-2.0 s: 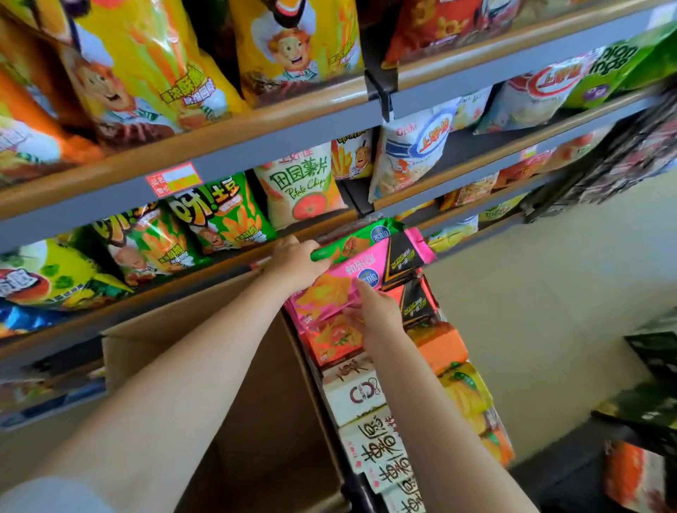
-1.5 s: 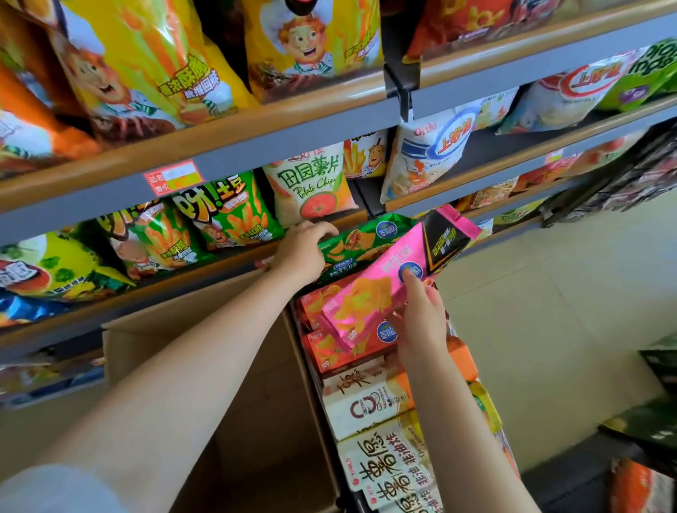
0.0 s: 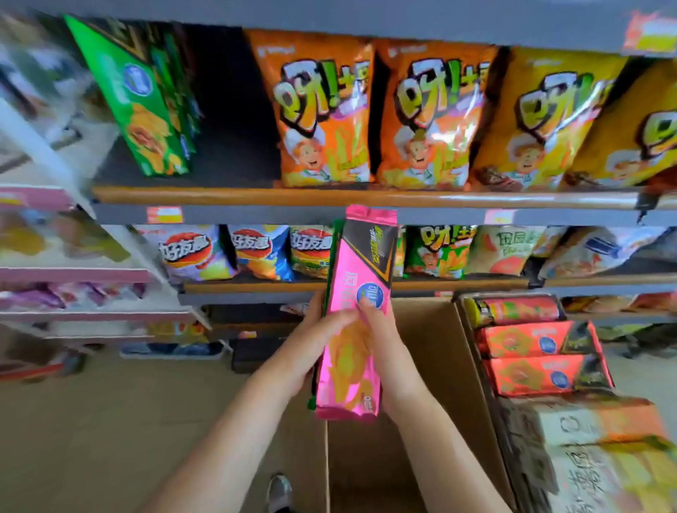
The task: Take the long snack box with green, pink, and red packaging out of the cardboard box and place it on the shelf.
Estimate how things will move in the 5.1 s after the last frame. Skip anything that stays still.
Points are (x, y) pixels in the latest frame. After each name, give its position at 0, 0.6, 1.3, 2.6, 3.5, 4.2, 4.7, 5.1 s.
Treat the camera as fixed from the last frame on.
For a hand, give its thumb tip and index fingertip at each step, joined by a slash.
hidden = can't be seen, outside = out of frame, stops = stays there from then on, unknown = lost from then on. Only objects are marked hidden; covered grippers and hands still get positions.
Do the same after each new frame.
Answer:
pink long snack box: (358, 312) (183, 205) (223, 114) (247, 66) (237, 99) stops
green long snack box: (329, 307) (102, 221) hidden hidden hidden hidden hidden hidden
red long snack box: (537, 340) (537, 340) (537, 340) (537, 340) (537, 340) (545, 336) (544, 313) (568, 353)
red long snack box: (548, 374) (548, 374) (548, 374) (548, 374) (548, 374) (539, 374) (544, 369) (563, 380)
left hand: (368, 310)/(353, 291) (162, 227)/(185, 209) (202, 120)/(208, 111) (228, 87)/(224, 87) (408, 306)/(411, 313) (527, 332)/(509, 323) (516, 307)/(512, 306) (555, 355)/(534, 339)
right hand: (354, 302)/(350, 288) (139, 256)/(164, 229) (210, 118)/(222, 114) (240, 82)/(252, 85) (440, 336)/(431, 338) (566, 346)/(564, 358) (578, 347)/(580, 344) (622, 339)/(608, 348)

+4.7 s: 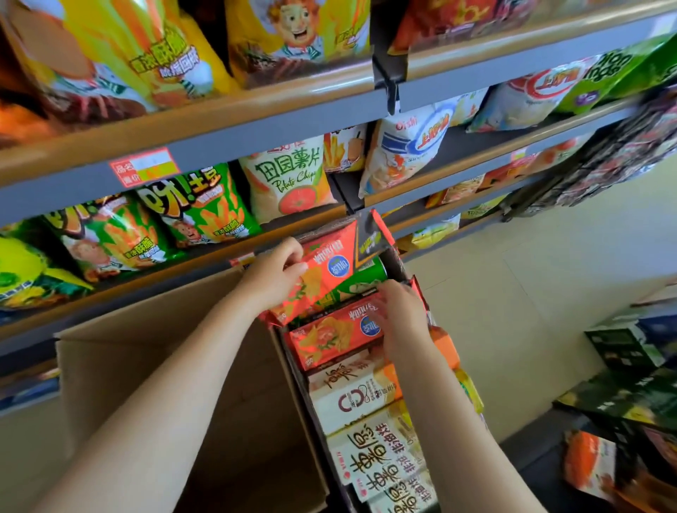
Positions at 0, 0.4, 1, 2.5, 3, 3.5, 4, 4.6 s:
red long snack box: (326, 267) (362, 307) (346, 323) hidden hidden outside outside outside
red long snack box: (349, 328) (375, 329) hidden hidden hidden hidden hidden hidden
left hand: (304, 262)/(298, 264) (352, 310)/(337, 293) (368, 312)/(358, 300) unknown
right hand: (379, 290)/(376, 288) (426, 263)/(419, 273) (386, 282)/(420, 283) unknown

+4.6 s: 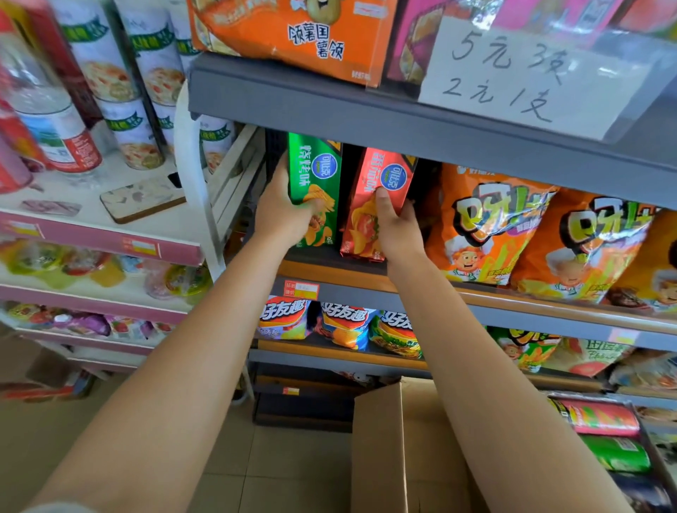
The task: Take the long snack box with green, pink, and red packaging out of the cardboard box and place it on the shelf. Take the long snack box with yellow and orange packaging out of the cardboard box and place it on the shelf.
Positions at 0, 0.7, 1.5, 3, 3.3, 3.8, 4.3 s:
green long snack box: (314, 190) (320, 189) (343, 209) stops
left hand: (321, 204)/(297, 165) (324, 175)/(300, 170) (506, 437)/(493, 424) outside outside outside outside
right hand: (384, 189)/(389, 194) (362, 175)/(378, 172) (486, 481)/(478, 474) outside outside outside outside

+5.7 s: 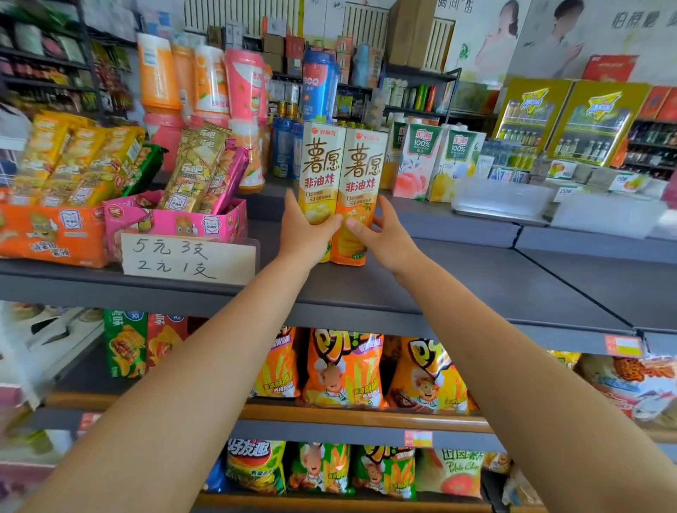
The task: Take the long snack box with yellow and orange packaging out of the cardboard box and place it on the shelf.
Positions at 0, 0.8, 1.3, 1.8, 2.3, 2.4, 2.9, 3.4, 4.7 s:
yellow and white chip box: outside outside outside outside outside outside outside outside (313, 203)
orange and white chip box: outside outside outside outside outside outside outside outside (405, 198)
left hand: (342, 213)/(294, 187) outside outside outside outside outside outside outside (318, 188)/(302, 165)
right hand: (339, 217)/(372, 197) outside outside outside outside outside outside outside (392, 220)/(396, 198)

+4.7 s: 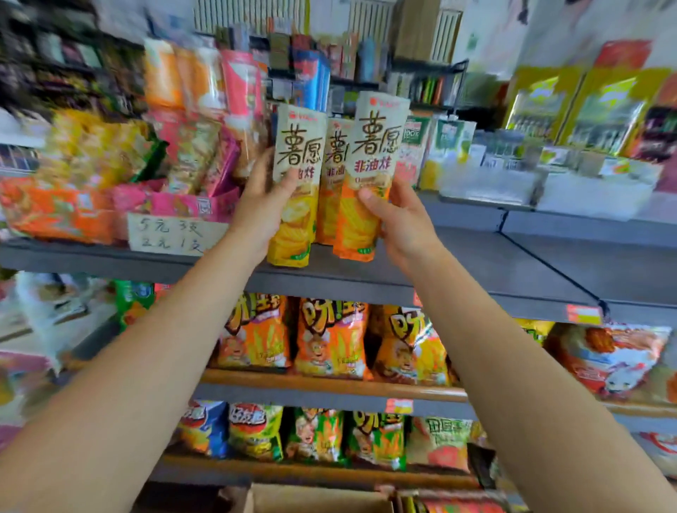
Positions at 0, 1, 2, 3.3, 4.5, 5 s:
orange and white chip box: (369, 177) (344, 189) stops
brown and white chip box: hidden hidden outside outside outside (516, 223)
brown and white chip box: hidden hidden outside outside hidden (512, 203)
left hand: (294, 170)/(282, 151) (297, 247)/(277, 205) outside outside (620, 487)/(576, 457) (518, 206)/(485, 191)
right hand: (358, 197)/(366, 179) (362, 252)/(370, 233) outside outside outside/(551, 430) (467, 253)/(474, 201)

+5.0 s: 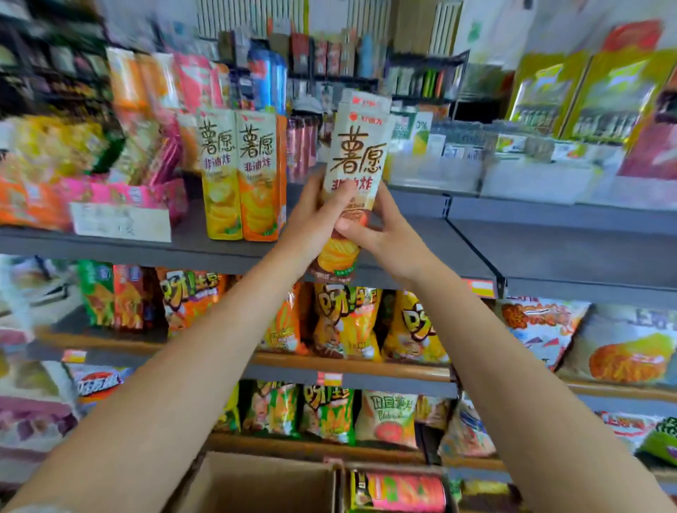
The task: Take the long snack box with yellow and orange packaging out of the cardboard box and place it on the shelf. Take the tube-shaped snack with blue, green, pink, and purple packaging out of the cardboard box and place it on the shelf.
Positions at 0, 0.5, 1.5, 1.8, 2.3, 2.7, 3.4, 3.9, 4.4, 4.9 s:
yellow and white chip box: (220, 175) (220, 175) (207, 159) (194, 181) hidden hidden hidden hidden hidden hidden
orange and white chip box: (260, 176) (260, 176) (247, 171) (228, 180) hidden hidden hidden hidden hidden hidden
brown and white chip box: (349, 196) (314, 179) (281, 174) (262, 180) hidden hidden hidden hidden hidden hidden
brown and white chip box: (362, 180) (331, 171) hidden hidden hidden hidden hidden hidden hidden hidden
light blue Lay's chip tube: outside outside outside outside outside outside outside outside outside (403, 284)
dark blue chip tube: outside outside outside outside outside outside outside outside outside (471, 284)
left hand: (357, 181)/(349, 171) (323, 175)/(320, 168) (246, 202)/(199, 157) (269, 272)/(273, 256) outside outside outside outside outside (437, 334)/(410, 292)
right hand: (338, 227)/(355, 181) (301, 229)/(332, 181) (260, 199)/(291, 188) (306, 265)/(313, 252) outside outside outside outside outside (448, 331)/(457, 317)

